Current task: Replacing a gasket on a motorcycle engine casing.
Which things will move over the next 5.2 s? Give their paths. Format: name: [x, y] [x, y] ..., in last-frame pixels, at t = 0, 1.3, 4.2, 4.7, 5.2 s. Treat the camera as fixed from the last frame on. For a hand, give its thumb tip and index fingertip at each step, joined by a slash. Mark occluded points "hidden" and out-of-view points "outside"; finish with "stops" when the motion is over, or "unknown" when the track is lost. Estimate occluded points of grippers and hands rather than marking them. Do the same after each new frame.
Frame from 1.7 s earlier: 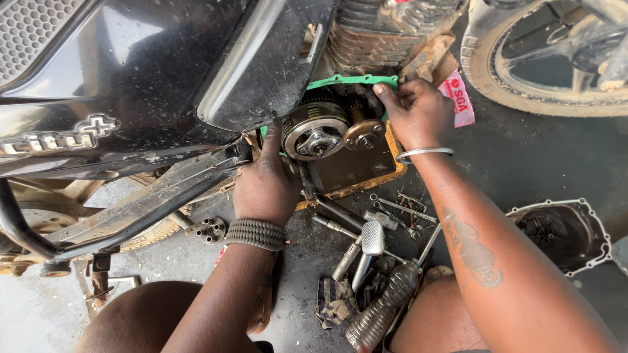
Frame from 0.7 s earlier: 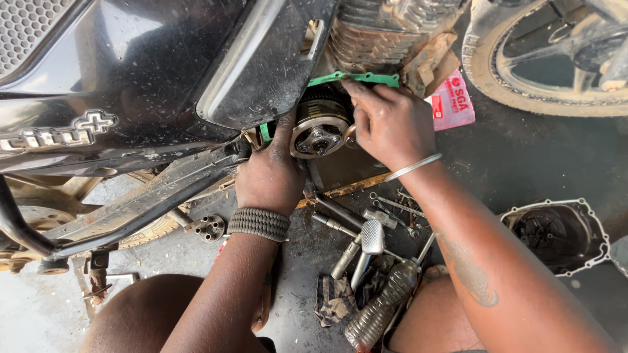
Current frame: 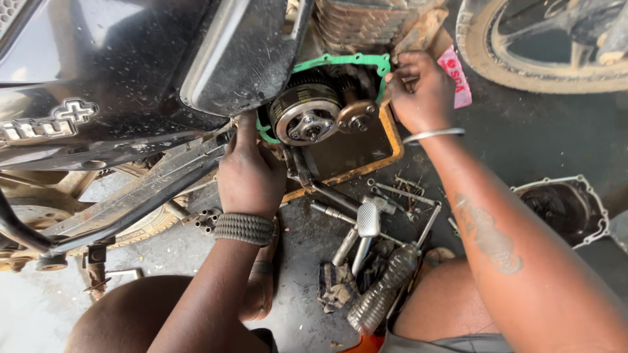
green engine gasket: [328, 61] [343, 81] hidden hidden hidden
left hand: [259, 151]/[243, 110] [274, 154]/[251, 140] unknown
right hand: [390, 75]/[400, 59] [399, 97]/[400, 92] unknown

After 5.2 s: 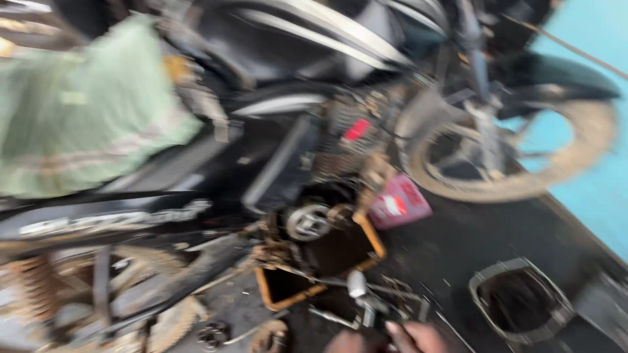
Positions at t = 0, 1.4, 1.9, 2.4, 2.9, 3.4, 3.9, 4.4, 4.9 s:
green engine gasket: hidden outside [429, 328] [458, 311] [433, 304] [411, 296] [403, 317] [395, 302] [399, 313]
red sealant tube: hidden [383, 351] [396, 347] [395, 340] [393, 330] [393, 345] [397, 338] stops
small white tube cap: hidden [402, 332] [430, 297] [426, 304] [421, 310] [416, 316] [409, 327] hidden hidden
right hand: [395, 324]/[400, 339] [407, 329]/[412, 328] [434, 309]/[433, 302] [427, 350]/[407, 316] outside/[403, 313] [422, 325]/[414, 288] [419, 331]/[398, 291] [402, 317]/[393, 291] [398, 319]/[395, 283]

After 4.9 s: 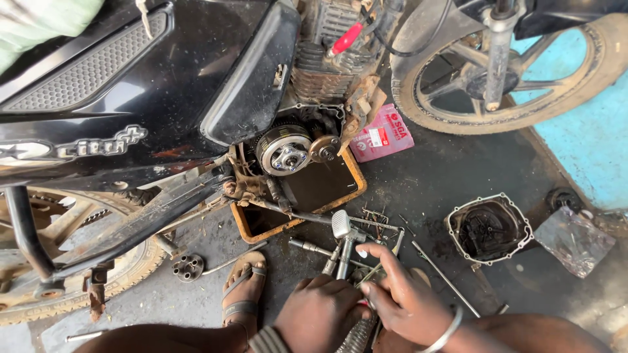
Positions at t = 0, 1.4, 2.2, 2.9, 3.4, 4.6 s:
green engine gasket: [369, 276] [350, 271] [364, 270] [359, 265] [358, 265] [359, 259]
left hand: [362, 314]/[355, 300] [339, 282]/[342, 269] [348, 276]/[350, 269] [345, 273]/[343, 269] [342, 272]/[339, 269] [325, 263]/[330, 257]
right hand: [369, 283]/[365, 244] [386, 273]/[384, 268] [373, 277]/[371, 264] [383, 266]/[390, 257] [386, 275]/[387, 259] [396, 254]/[400, 253]

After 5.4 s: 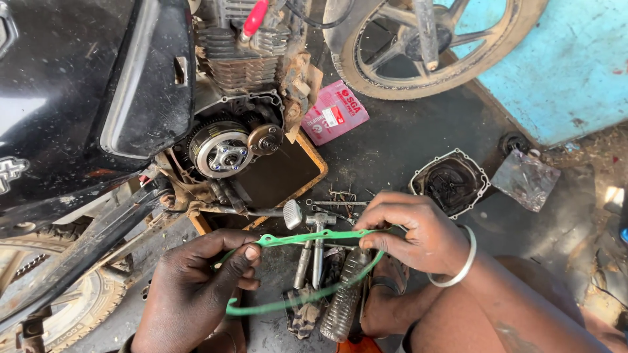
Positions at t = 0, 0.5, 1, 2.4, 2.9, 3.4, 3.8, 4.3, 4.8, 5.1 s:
green engine gasket: [314, 236] [311, 242] [313, 233] [304, 226] [305, 224] [301, 203] [294, 224] [301, 202] [327, 205] [337, 229]
left hand: [256, 252]/[260, 243] [257, 251]/[261, 244] [250, 249]/[254, 246] [219, 250]/[229, 245] [218, 245]/[228, 241] [209, 234]/[219, 231] [208, 232]/[219, 230] [211, 229]/[222, 227] [253, 243]/[239, 210] [320, 241]/[319, 221]
right hand: [363, 242]/[362, 230] [351, 228]/[357, 229] [362, 240]/[362, 232] [361, 231]/[363, 221] [372, 225]/[363, 220] [375, 210]/[372, 211] [368, 210]/[364, 209] [376, 210]/[365, 211] [376, 213]/[369, 212] [358, 235]/[364, 231]

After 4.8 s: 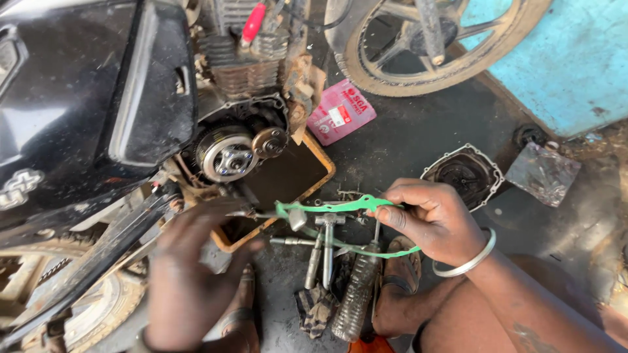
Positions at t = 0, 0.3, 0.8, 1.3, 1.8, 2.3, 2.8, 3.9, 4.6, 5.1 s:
green engine gasket: [334, 207] [343, 231] [345, 229] [342, 231] [343, 230] [341, 223] [337, 236] [339, 217] [333, 210] [330, 207]
left hand: [261, 244]/[246, 212] [325, 242]/[323, 223] [331, 239]/[334, 226] [322, 241]/[325, 229] [315, 239]/[318, 229] [308, 238]/[310, 227] [307, 241]/[311, 231] [285, 228]/[281, 223] [271, 224]/[265, 219] [270, 222]/[264, 219]
right hand: [382, 213]/[376, 213] [365, 236]/[371, 232] [352, 235]/[355, 225] [363, 237]/[368, 228] [364, 231]/[355, 218] [378, 234]/[380, 229] [360, 243]/[371, 233] [384, 228]/[383, 222] [393, 223]/[392, 218] [389, 209]/[381, 200]

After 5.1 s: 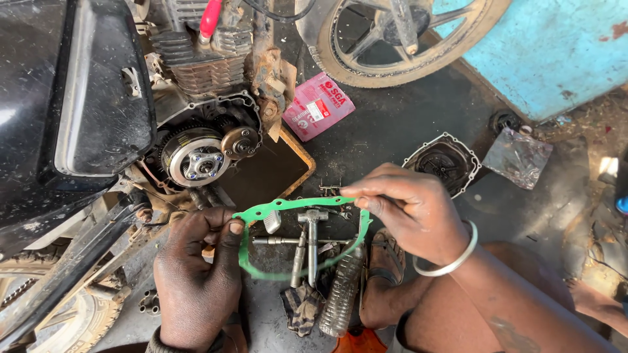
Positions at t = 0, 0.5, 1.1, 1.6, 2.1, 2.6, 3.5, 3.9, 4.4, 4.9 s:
green engine gasket: [299, 203] [290, 194] [292, 194] [296, 189] [319, 217] [317, 226] [318, 238] [325, 231] [313, 222] [310, 223]
left hand: [238, 224]/[233, 220] [224, 225]/[224, 221] [222, 225]/[225, 220] [229, 226]/[227, 216] [309, 237]/[300, 219] [302, 241]/[302, 235] [307, 251]/[311, 239] [298, 248]/[308, 239] [283, 239]/[285, 231] [280, 242]/[282, 233]
right hand: [359, 201]/[351, 191] [386, 181]/[385, 179] [357, 198]/[357, 199] [356, 190]/[354, 192] [343, 211]/[342, 207] [341, 233]/[329, 233] [332, 238]/[323, 228] [329, 238]/[323, 228] [342, 230]/[332, 221] [337, 225]/[331, 218]

